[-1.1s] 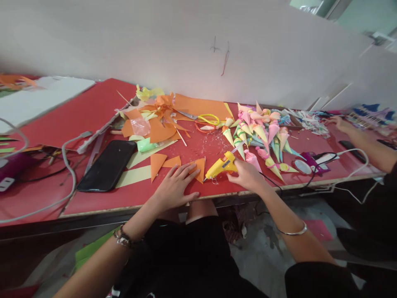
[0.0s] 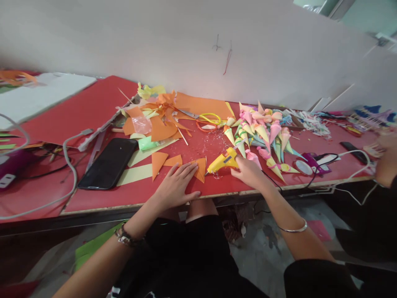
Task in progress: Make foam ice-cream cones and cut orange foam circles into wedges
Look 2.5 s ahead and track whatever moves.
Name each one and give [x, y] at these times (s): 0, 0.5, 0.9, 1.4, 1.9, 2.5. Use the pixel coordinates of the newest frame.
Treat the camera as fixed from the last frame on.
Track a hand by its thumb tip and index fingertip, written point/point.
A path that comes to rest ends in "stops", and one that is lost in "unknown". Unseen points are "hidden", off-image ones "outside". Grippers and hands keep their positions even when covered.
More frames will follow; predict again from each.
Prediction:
yellow hot glue gun: [223, 161] [224, 155] [224, 151] [237, 144] [238, 147] [240, 149]
left hand: [200, 193]/[200, 168] [200, 193]/[199, 168] [200, 193]/[199, 168] [199, 193]/[200, 169] [192, 177]/[197, 168] [183, 179]/[194, 169]
right hand: [232, 168]/[231, 163] [232, 162]/[233, 159] [232, 159]/[233, 154] [237, 154]/[240, 146] [239, 155]/[241, 148] [219, 180]/[205, 175]

